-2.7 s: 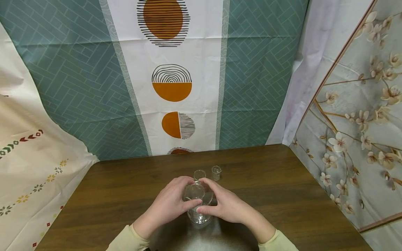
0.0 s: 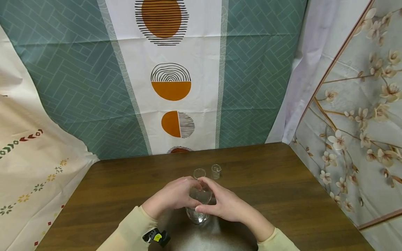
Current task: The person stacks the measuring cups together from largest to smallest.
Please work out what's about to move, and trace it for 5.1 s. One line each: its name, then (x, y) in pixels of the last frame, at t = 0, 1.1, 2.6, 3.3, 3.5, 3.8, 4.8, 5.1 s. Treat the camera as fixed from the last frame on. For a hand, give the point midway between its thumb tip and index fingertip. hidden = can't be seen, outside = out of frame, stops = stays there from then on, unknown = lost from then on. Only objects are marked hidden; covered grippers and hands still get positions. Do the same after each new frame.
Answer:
left hand: (199, 200) (199, 201) (197, 197) (193, 194) (192, 195) (191, 194) stops

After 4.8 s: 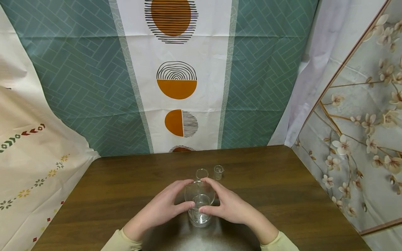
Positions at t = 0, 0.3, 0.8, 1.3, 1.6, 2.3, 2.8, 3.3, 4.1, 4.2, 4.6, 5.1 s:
large glass beaker: (200, 205) (200, 205) (199, 205) (197, 206) (196, 206) (193, 206) (190, 207) (185, 207) stops
medium glass beaker: (200, 209) (200, 209) (200, 209) (198, 211) (197, 211) (194, 211) (191, 212) (186, 211) stops
left hand: (193, 192) (193, 193) (193, 196) (192, 197) (191, 197) (190, 198) (189, 198) (184, 197) stops
right hand: (199, 193) (198, 194) (197, 196) (197, 197) (197, 197) (195, 197) (194, 197) (201, 191) (204, 180) (205, 180) (204, 177) (204, 174)

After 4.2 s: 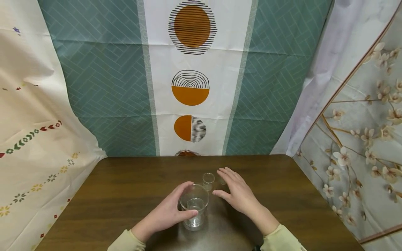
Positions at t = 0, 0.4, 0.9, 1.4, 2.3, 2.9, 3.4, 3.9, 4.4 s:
right hand: (214, 182) (213, 180) (212, 177) (210, 175) (206, 177) (205, 179) stops

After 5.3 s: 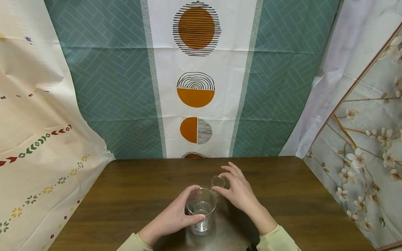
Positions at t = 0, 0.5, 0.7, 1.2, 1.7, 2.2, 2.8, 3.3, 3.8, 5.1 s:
small glass beaker: (217, 185) (219, 183) (219, 183) (219, 181) (218, 182) (218, 182) (210, 188) (207, 193) stops

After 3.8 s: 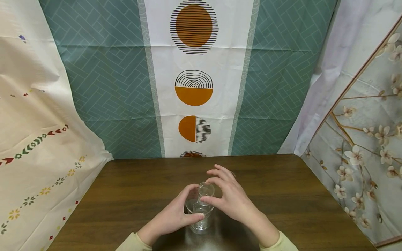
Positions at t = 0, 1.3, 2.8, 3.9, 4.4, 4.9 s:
small glass beaker: (205, 193) (206, 193) (202, 200) (199, 206) stops
right hand: (202, 195) (203, 194) (197, 203) (198, 209) stops

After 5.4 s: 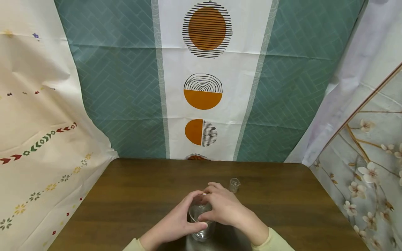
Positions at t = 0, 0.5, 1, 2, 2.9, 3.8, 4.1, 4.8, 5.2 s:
right hand: (198, 213) (204, 210) (206, 204) (218, 187) (225, 182) (231, 180) stops

